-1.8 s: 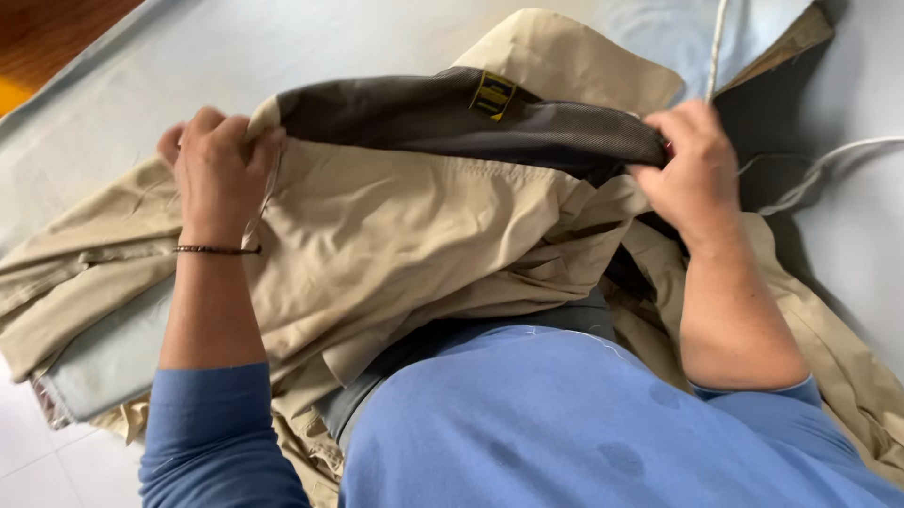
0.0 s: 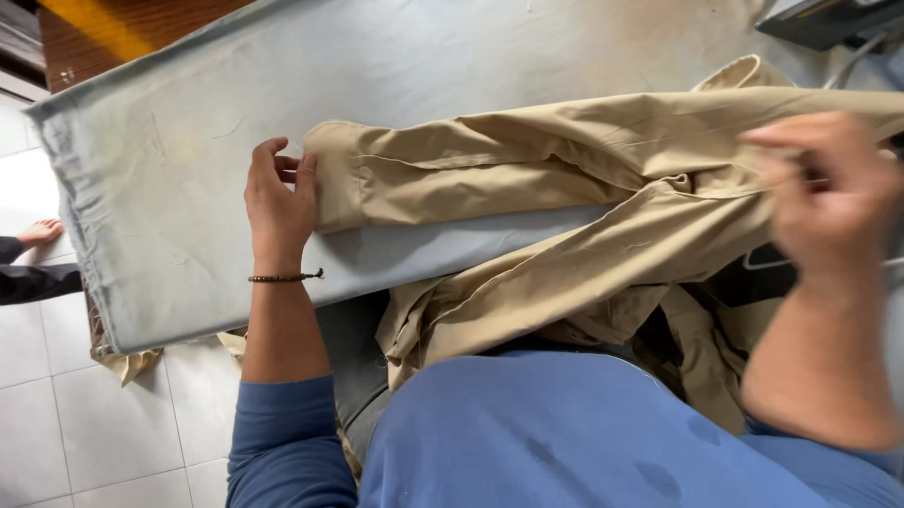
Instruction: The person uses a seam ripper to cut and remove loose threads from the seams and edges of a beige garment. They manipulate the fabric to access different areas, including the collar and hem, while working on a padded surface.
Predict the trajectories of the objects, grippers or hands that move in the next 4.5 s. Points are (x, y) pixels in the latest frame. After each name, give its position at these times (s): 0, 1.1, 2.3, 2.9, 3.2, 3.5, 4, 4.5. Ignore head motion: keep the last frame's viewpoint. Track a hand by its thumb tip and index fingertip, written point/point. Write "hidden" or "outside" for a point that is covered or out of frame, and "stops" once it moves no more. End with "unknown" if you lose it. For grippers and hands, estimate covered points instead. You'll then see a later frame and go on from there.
beige long-sleeved shirt: (621, 198) (633, 218) (627, 149) (638, 206) (608, 227) (600, 224) (609, 217) (619, 215)
black and red thread snips: (815, 175) (744, 178) (695, 54) (520, 162) (438, 213) (447, 177) (434, 205) (442, 200)
left hand: (308, 158)/(289, 143) (577, 263)/(562, 272) (299, 76)/(301, 75) (388, 224)/(385, 216) (400, 237)/(405, 225) (388, 227)/(393, 210) (400, 213)/(408, 207) (419, 209)/(427, 207)
right hand: (777, 142)/(767, 141) (705, 162)/(702, 170) (662, 44)/(660, 56) (535, 142)/(540, 135) (395, 237)/(396, 216) (422, 182)/(409, 160) (429, 207)/(428, 186) (443, 204)/(439, 187)

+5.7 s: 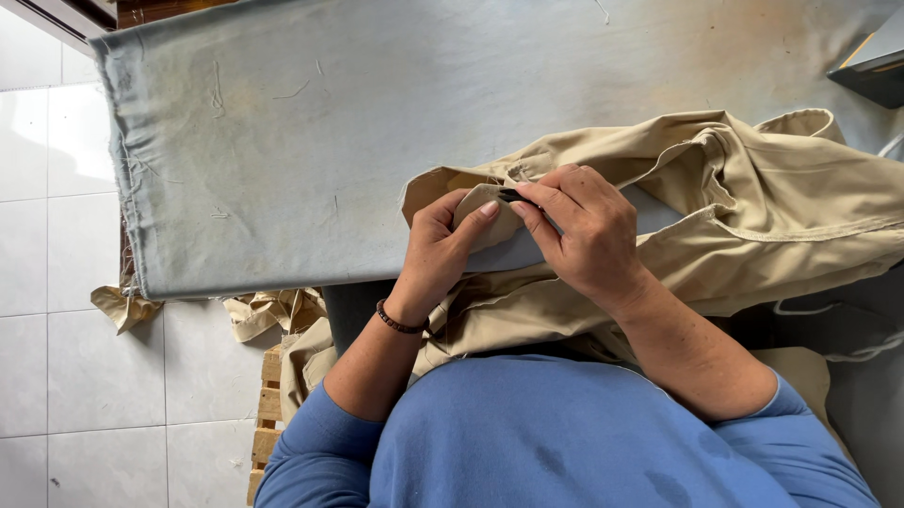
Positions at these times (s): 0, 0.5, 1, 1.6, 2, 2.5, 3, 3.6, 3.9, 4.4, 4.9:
black and red thread snips: (518, 196) (544, 195) (564, 180) (525, 189) (565, 198) (570, 303) (564, 262) (566, 242) stops
left hand: (493, 204)/(498, 204) (504, 214)/(507, 210) (496, 212)/(496, 198) (482, 201)/(486, 195) (488, 213)/(501, 206) (463, 204)/(481, 206) (491, 230)/(495, 222) (498, 225)/(499, 215) (495, 225)/(496, 214) (502, 232)/(501, 221) (509, 233)/(506, 218)
right hand: (520, 197)/(520, 188) (501, 208)/(514, 182) (516, 181)/(517, 184) (520, 193)/(522, 171) (508, 202)/(516, 185) (535, 285)/(523, 276) (531, 240)/(530, 236) (555, 246)/(560, 220) (551, 242)/(554, 225) (552, 242)/(557, 231) (558, 244)/(563, 232)

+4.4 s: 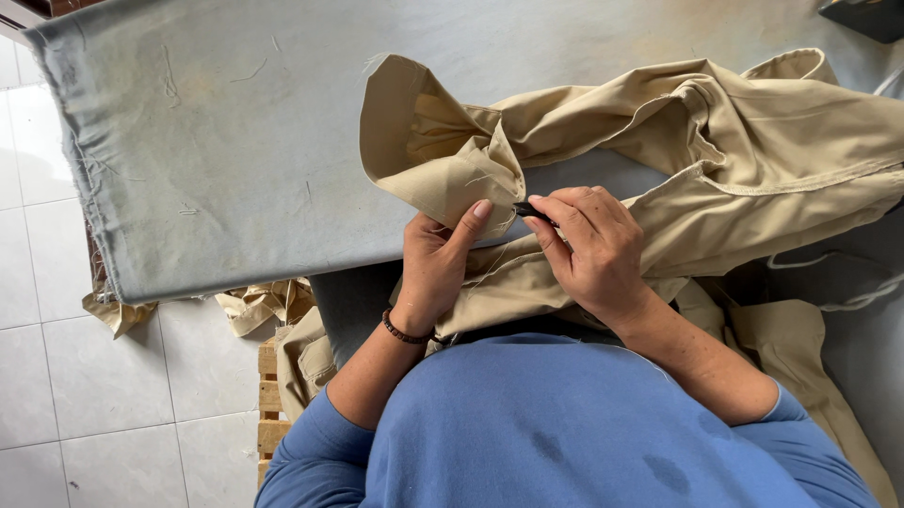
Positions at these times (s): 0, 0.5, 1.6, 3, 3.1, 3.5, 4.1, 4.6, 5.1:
black and red thread snips: (535, 212) (540, 213) (529, 216) (561, 203) (553, 203) (549, 202) (551, 198) (510, 317) (540, 278)
left hand: (480, 206)/(479, 194) (487, 207)/(484, 191) (497, 209)/(497, 195) (496, 211)/(496, 194) (498, 214)/(498, 197) (499, 216)/(501, 198) (500, 215)/(508, 201) (473, 191)/(496, 196) (476, 195)/(499, 193)
right hand: (531, 213)/(534, 201) (537, 214)/(541, 201) (535, 219)/(535, 209) (544, 201)/(548, 185) (540, 201)/(545, 188) (537, 196)/(540, 190) (512, 192)/(515, 175) (483, 303)/(477, 286) (503, 265)/(507, 259)

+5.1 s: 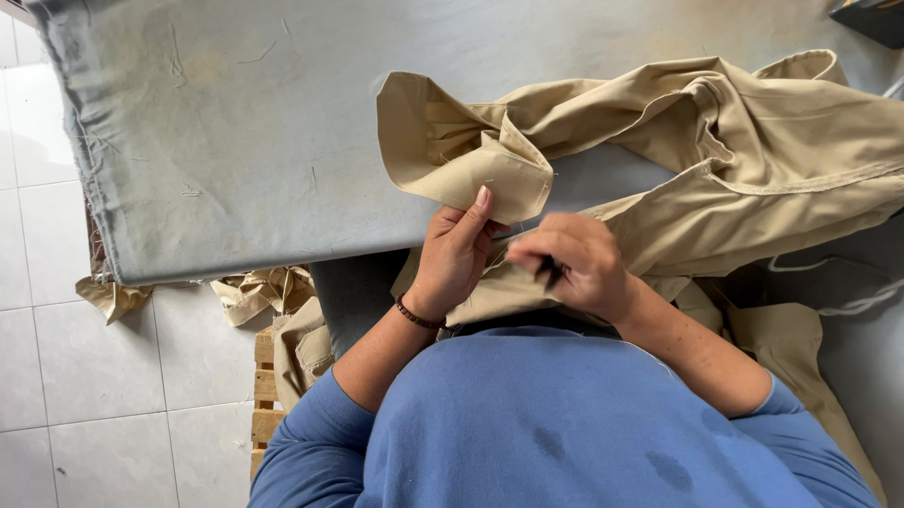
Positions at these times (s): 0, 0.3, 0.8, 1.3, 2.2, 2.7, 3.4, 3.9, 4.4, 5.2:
black and red thread snips: (548, 268) (589, 231) (590, 180) (534, 188) (572, 207) (537, 144) (499, 177) (497, 172) (506, 165) (500, 170)
left hand: (486, 183)/(509, 183) (493, 196)/(508, 190) (477, 197)/(492, 190) (471, 199)/(483, 188) (420, 154)/(430, 150) (453, 183)/(455, 172) (452, 178)/(451, 169) (455, 179)/(454, 170) (456, 180)/(454, 169) (456, 181)/(463, 171)
right hand: (512, 254)/(515, 249) (550, 217)/(567, 195) (574, 176)/(556, 188) (543, 193)/(529, 193) (519, 208)/(532, 163) (477, 151)/(482, 147) (498, 186)/(508, 163) (501, 179)/(509, 166) (506, 168)/(513, 156) (496, 174)/(504, 160)

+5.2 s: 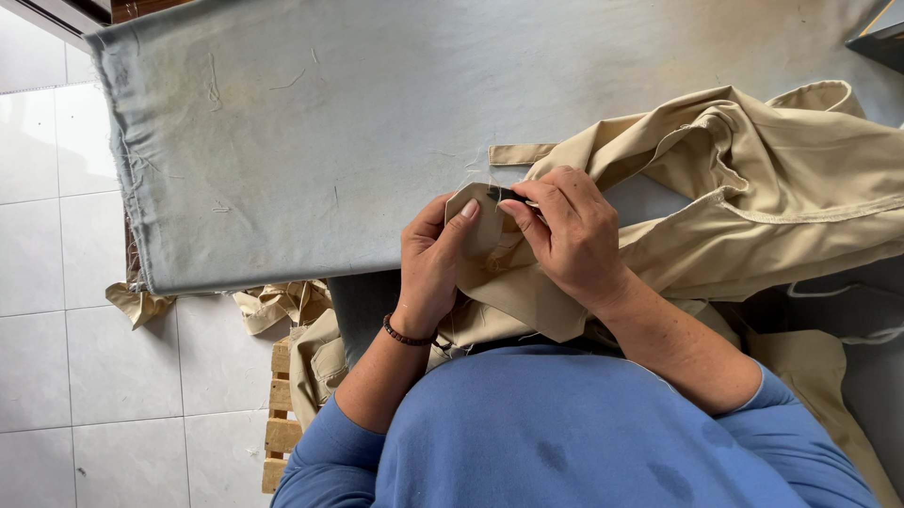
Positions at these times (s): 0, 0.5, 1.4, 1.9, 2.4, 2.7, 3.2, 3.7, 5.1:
black and red thread snips: (513, 196) (539, 191) (550, 217) (558, 223) (546, 228) (544, 233) (543, 236) (553, 263) (558, 246)
left hand: (471, 204)/(477, 195) (473, 204)/(480, 197) (495, 221)/(482, 204) (495, 224)/(481, 209) (489, 239)/(500, 242) (493, 244)/(507, 247) (500, 245)/(510, 251) (499, 243)/(498, 261) (521, 258)/(524, 265)
right hand: (508, 200)/(517, 186) (491, 205)/(508, 174) (529, 211)/(528, 207) (531, 209)/(528, 219) (536, 226)/(540, 219) (540, 230)/(547, 226) (539, 234)/(548, 229) (514, 264)/(513, 252) (551, 243)/(555, 238)

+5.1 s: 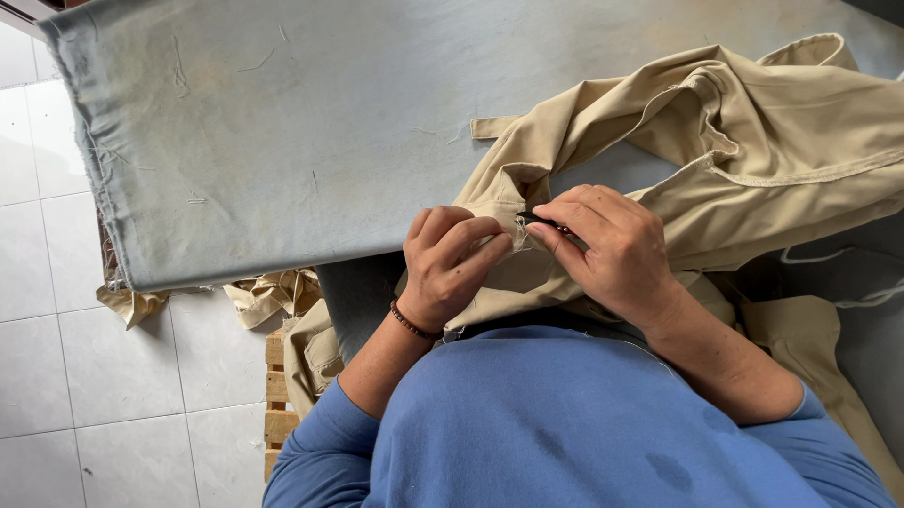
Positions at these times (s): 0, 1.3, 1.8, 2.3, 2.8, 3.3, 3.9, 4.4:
black and red thread snips: (541, 220) (538, 227) (553, 261) (556, 230) (538, 225) (541, 220) (563, 216) (606, 156)
left hand: (503, 234)/(508, 242) (501, 237)/(505, 243) (491, 226)/(498, 237) (494, 229)/(499, 240) (495, 227)/(499, 241) (495, 227)/(499, 241) (476, 209)/(474, 210) (415, 169)/(403, 162)
right hand: (534, 218)/(538, 213) (533, 223)/(533, 221) (521, 269)/(523, 269) (517, 235)/(518, 198) (528, 228)/(532, 213) (521, 229)/(524, 205) (522, 212)/(525, 187) (580, 157)/(575, 147)

